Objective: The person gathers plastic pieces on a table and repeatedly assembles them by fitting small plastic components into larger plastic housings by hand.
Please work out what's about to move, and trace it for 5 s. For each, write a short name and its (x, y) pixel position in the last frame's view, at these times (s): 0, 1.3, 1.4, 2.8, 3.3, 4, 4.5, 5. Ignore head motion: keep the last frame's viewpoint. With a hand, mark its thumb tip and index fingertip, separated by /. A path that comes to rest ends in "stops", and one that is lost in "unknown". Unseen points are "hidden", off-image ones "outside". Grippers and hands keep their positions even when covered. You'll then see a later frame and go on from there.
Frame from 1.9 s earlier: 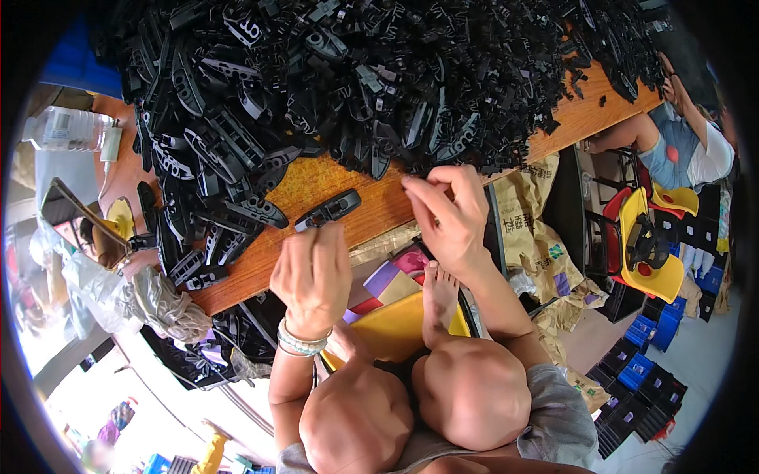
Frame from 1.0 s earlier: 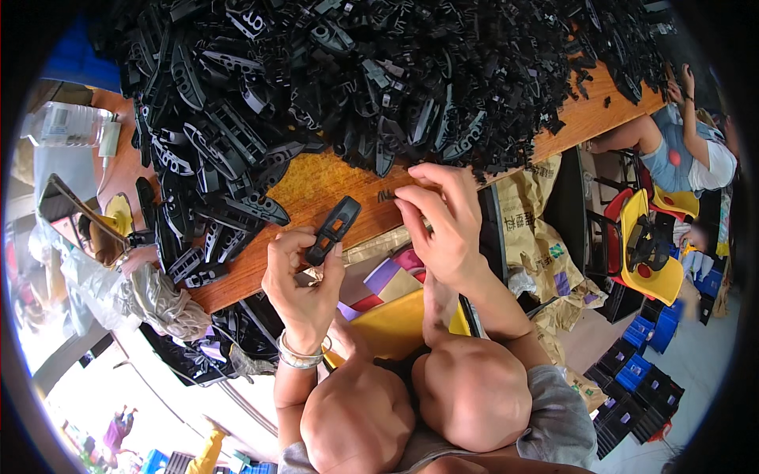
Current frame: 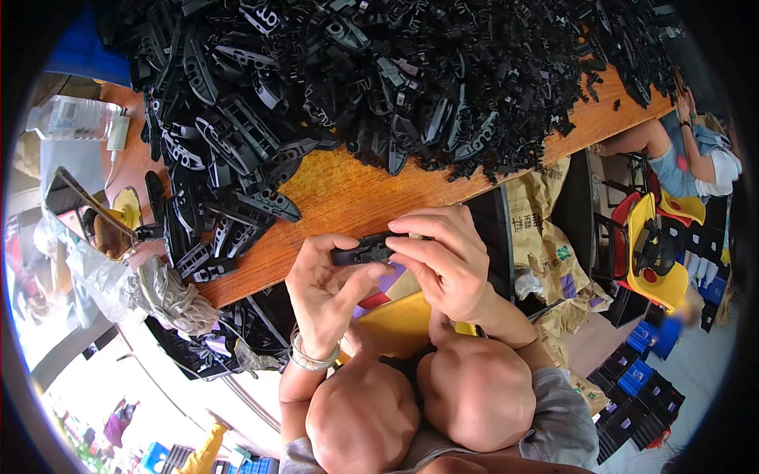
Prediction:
black plastic housing: (272, 203) (300, 232) (302, 227) (369, 255) (381, 257) hidden hidden hidden
small black plastic clip: hidden (440, 196) (438, 200) (380, 251) hidden hidden hidden hidden
black plastic housing: hidden hidden hidden (282, 178) (282, 178) (328, 199) (345, 215) (392, 262)
small black plastic clip: hidden (439, 182) (439, 182) (439, 182) (439, 182) (435, 180) (413, 203) (402, 238)
left hand: (371, 265)/(350, 245) (310, 239)/(293, 226) (315, 240)/(296, 226) (387, 268)/(367, 239) (380, 267)/(376, 251) (324, 205)/(311, 187) (351, 225)/(330, 206) (395, 271)/(370, 218)
right hand: (403, 247)/(397, 232) (447, 207)/(450, 197) (447, 210)/(449, 200) (401, 253)/(399, 241) (400, 269)/(394, 238) (432, 189)/(434, 175) (427, 209)/(423, 191) (409, 243)/(405, 225)

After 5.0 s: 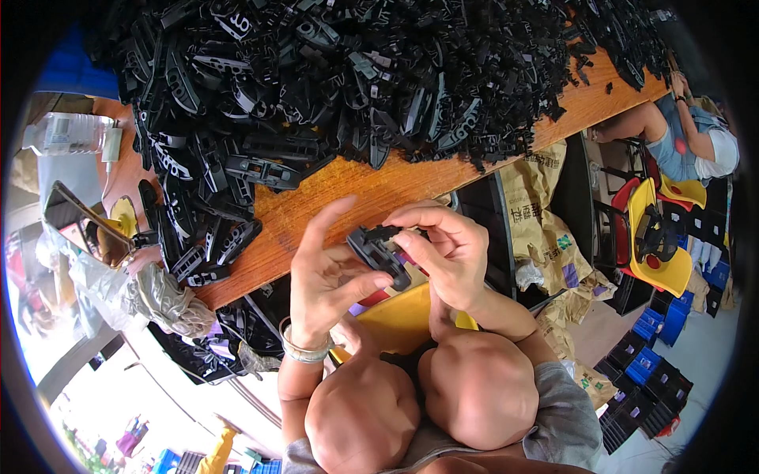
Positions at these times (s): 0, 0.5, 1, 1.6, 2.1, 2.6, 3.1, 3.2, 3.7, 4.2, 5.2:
black plastic housing: (378, 258) (362, 247) (380, 257) hidden hidden hidden hidden hidden hidden hidden hidden
black plastic housing: (263, 172) (263, 172) (263, 172) (319, 209) (341, 221) (364, 228) (369, 242) (367, 238) (405, 288) hidden hidden
small black plastic clip: hidden hidden hidden (422, 172) (413, 185) (391, 221) (379, 237) hidden hidden hidden hidden
black plastic housing: hidden hidden hidden (299, 170) (299, 170) (299, 170) (299, 170) (299, 170) (299, 170) (329, 201) (363, 243)
small black plastic clip: hidden hidden hidden hidden hidden hidden hidden hidden hidden (399, 173) (376, 237)
left hand: (382, 267)/(355, 215) (368, 260)/(351, 237) (353, 257)/(345, 226) (312, 224)/(311, 202) (354, 230)/(338, 212) (377, 244)/(356, 219) (370, 256)/(363, 229) (367, 254)/(359, 231) (343, 230)/(333, 207) (324, 215)/(315, 214) (370, 258)/(362, 225)
right hand: (395, 238)/(390, 220) (393, 244)/(390, 231) (403, 267)/(398, 241) (431, 181)/(437, 168) (428, 191)/(423, 177) (407, 226)/(398, 209) (406, 231)/(398, 220) (401, 240)/(396, 223) (412, 275)/(408, 264) (415, 181)/(419, 170) (386, 238)/(383, 221)

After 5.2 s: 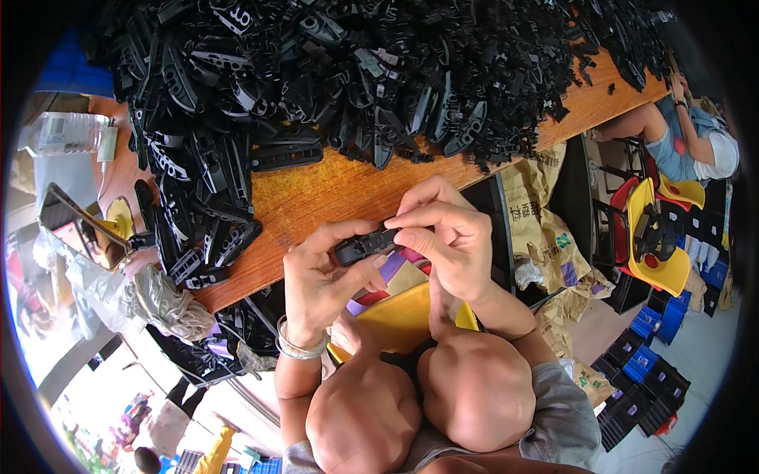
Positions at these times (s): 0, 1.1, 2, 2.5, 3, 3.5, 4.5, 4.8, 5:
black plastic housing: (287, 156) (307, 180) (362, 225) (375, 222) (369, 242) (387, 240) hidden hidden hidden
small black plastic clip: hidden (403, 151) (407, 211) (388, 224) (381, 238) hidden hidden hidden hidden
black plastic housing: hidden hidden (382, 141) (382, 141) (382, 141) (382, 141) (386, 145) (397, 177) (418, 194)
left hand: (374, 259)/(366, 225) (305, 191)/(301, 184) (363, 244)/(350, 221) (375, 250)/(350, 203) (373, 255)/(334, 237) (383, 248)/(360, 229) (356, 172)/(372, 144) (376, 198)/(384, 180) (402, 209)/(409, 198)
right hand: (391, 238)/(388, 221) (413, 178)/(414, 162) (421, 207)/(413, 187) (408, 227)/(403, 210) (402, 232)/(397, 221) (407, 249)/(405, 225) (488, 169)/(498, 163) stops

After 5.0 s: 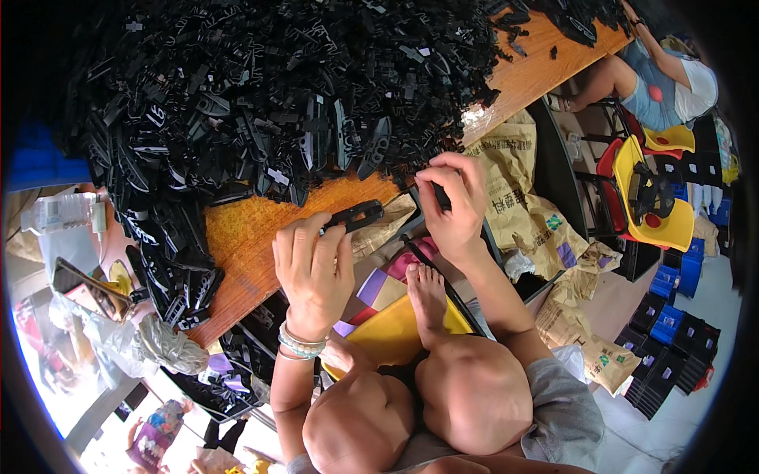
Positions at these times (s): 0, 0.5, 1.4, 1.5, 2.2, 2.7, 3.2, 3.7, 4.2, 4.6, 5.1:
black plastic housing: (351, 218) (348, 220) (347, 256) (342, 251) hidden hidden hidden hidden hidden hidden hidden
small black plastic clip: (408, 181) (434, 184) (359, 251) hidden hidden hidden hidden hidden hidden hidden hidden
black plastic housing: hidden hidden (302, 182) (302, 182) (293, 209) (286, 227) (284, 235) (315, 257) (306, 257) (330, 276) hidden
small black plastic clip: hidden hidden hidden hidden hidden hidden (332, 209) (327, 249) (317, 250) hidden hidden
black plastic housing: hidden hidden hidden hidden hidden hidden hidden hidden hidden (176, 227) (174, 251)
left hand: (340, 235)/(338, 225) (338, 241)/(321, 227) (359, 273)/(342, 239) (353, 271)/(337, 239) (314, 202)/(304, 190) (286, 233)/(279, 221) (276, 250)/(264, 237) (330, 272)/(302, 241) (320, 273)/(297, 253) (325, 283)/(308, 269) (179, 245)/(165, 251)
right hand: (422, 180)/(423, 171) (438, 193)/(443, 187) (376, 248)/(372, 237) (376, 251)/(366, 239) (369, 261)/(362, 245) (348, 215)/(335, 195) (352, 214)/(343, 203) (344, 244)/(336, 230) (340, 259)/(324, 254) (362, 277)/(348, 257) (337, 209)/(317, 195)

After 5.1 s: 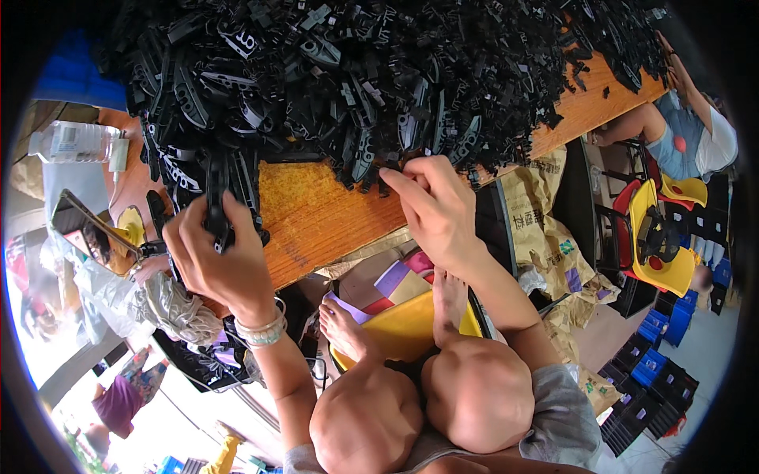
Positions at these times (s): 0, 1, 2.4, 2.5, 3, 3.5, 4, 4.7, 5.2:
black plastic housing: (217, 201) (347, 251) hidden hidden hidden hidden hidden hidden hidden
small black plastic clip: (384, 184) (356, 247) hidden hidden hidden hidden hidden hidden hidden
brown paper sack: (370, 261) hidden (383, 268) (383, 268) (377, 259) (367, 280) stops
black plastic housing: (292, 156) (292, 156) (292, 156) (292, 156) (292, 156) (298, 151) (311, 192) (355, 253) (366, 270)
small black plastic clip: hidden hidden hidden hidden hidden (359, 185) (365, 208) (369, 247) hidden
left hand: (224, 196)/(206, 199) (359, 263)/(346, 237) (360, 296)/(354, 283) (362, 298)/(356, 283) (391, 302)/(381, 284) (304, 169)/(300, 154) (308, 205)/(294, 185) (370, 265)/(353, 244) (360, 276)/(357, 255)
right hand: (403, 192)/(391, 173) (380, 246)/(370, 240) (398, 268)/(405, 261) (398, 271)/(404, 261) (392, 273)/(396, 266) (379, 211)/(365, 190) (385, 213)/(379, 201) (389, 248)/(385, 237) (386, 278)/(381, 249)

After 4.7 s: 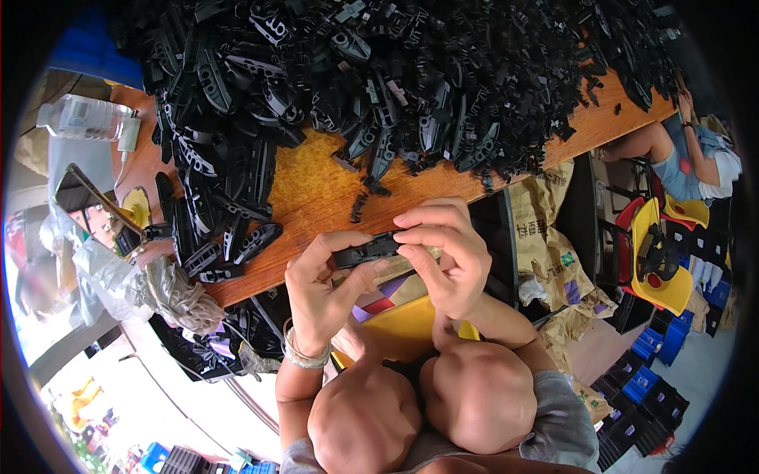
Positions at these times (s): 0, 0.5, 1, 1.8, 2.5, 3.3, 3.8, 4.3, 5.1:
black plastic housing: (366, 250) (377, 267) hidden hidden hidden hidden hidden hidden hidden
black plastic housing: (263, 172) (263, 172) (269, 172) (335, 250) (384, 269) hidden hidden hidden hidden
small black plastic clip: (358, 207) (358, 207) (356, 206) (346, 245) hidden hidden hidden hidden hidden
black plastic housing: hidden hidden hidden (262, 164) (262, 164) (299, 212) (322, 239) (334, 235) (376, 279)
small black plastic clip: hidden hidden hidden hidden hidden hidden (362, 216) (345, 230) hidden
left hand: (380, 264)/(365, 242) (370, 275)/(369, 253) (271, 191)/(262, 189) (354, 258)/(342, 230) (306, 206)/(289, 192) (296, 226)/(288, 218) (336, 246)/(310, 224) (344, 246)/(327, 226) (358, 284)/(351, 254)
right hand: (401, 247)/(399, 236) (396, 278)/(393, 248) (379, 215)/(365, 198) (374, 246)/(360, 240) (393, 274)/(389, 252) (350, 180)/(343, 168) (367, 222)/(355, 202) (369, 236)/(355, 224) (396, 287)/(389, 262)

